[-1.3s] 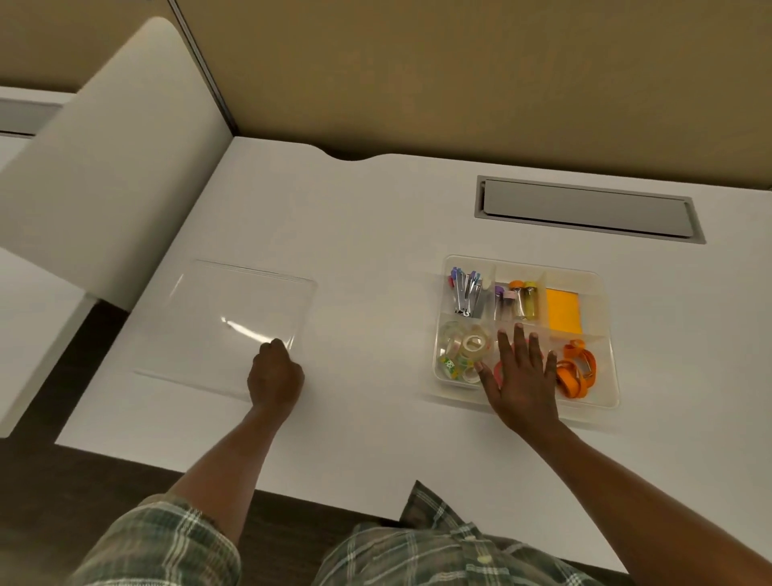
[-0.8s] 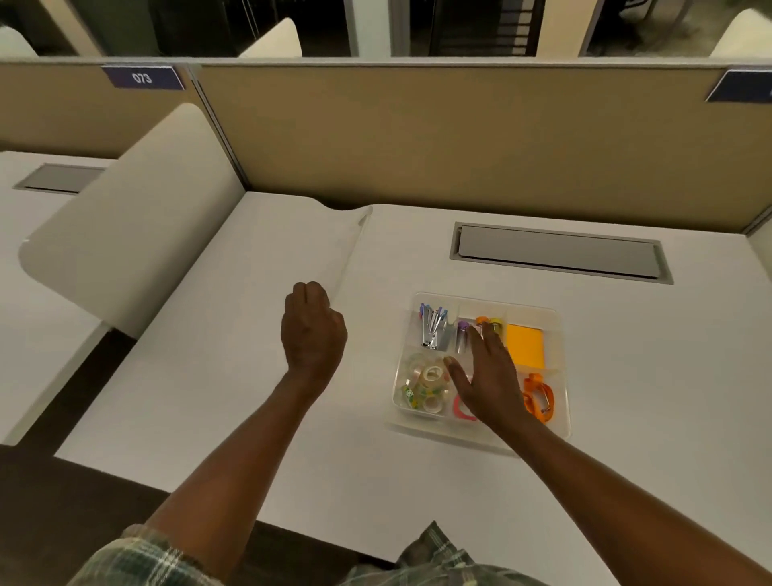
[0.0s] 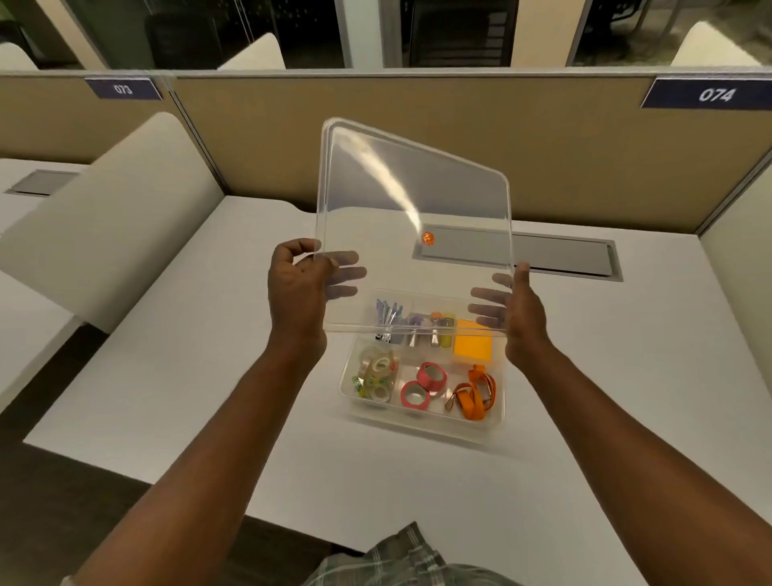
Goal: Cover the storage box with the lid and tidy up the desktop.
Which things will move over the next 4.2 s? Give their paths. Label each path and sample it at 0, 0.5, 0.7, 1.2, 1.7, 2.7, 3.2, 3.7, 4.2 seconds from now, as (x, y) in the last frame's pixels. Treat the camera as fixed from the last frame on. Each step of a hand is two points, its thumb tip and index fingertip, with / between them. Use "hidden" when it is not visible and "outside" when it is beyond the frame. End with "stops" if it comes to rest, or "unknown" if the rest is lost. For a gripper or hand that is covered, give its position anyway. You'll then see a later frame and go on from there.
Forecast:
clear plastic lid: (416, 234) (428, 337) (425, 350) (423, 353) (428, 353) (426, 352) (425, 348) (392, 343) (252, 322)
clear storage box with stationery: (426, 366) (426, 366) (426, 366) (426, 366) (426, 366) (426, 366) (426, 366) (394, 355) (259, 334)
left hand: (327, 261)/(321, 246) (344, 348)/(346, 332) (346, 360)/(347, 344) (359, 306)/(354, 304) (371, 288)/(378, 292) (385, 314)/(362, 304) (400, 372)/(362, 341) (366, 366)/(330, 338) (267, 364)/(234, 338)
right hand: (522, 269)/(493, 281) (515, 363)/(499, 368) (505, 385)/(504, 376) (501, 332)/(514, 334) (498, 303)/(494, 310) (491, 322)/(515, 320) (464, 380)/(509, 353) (431, 374)/(472, 344) (275, 353)/(319, 319)

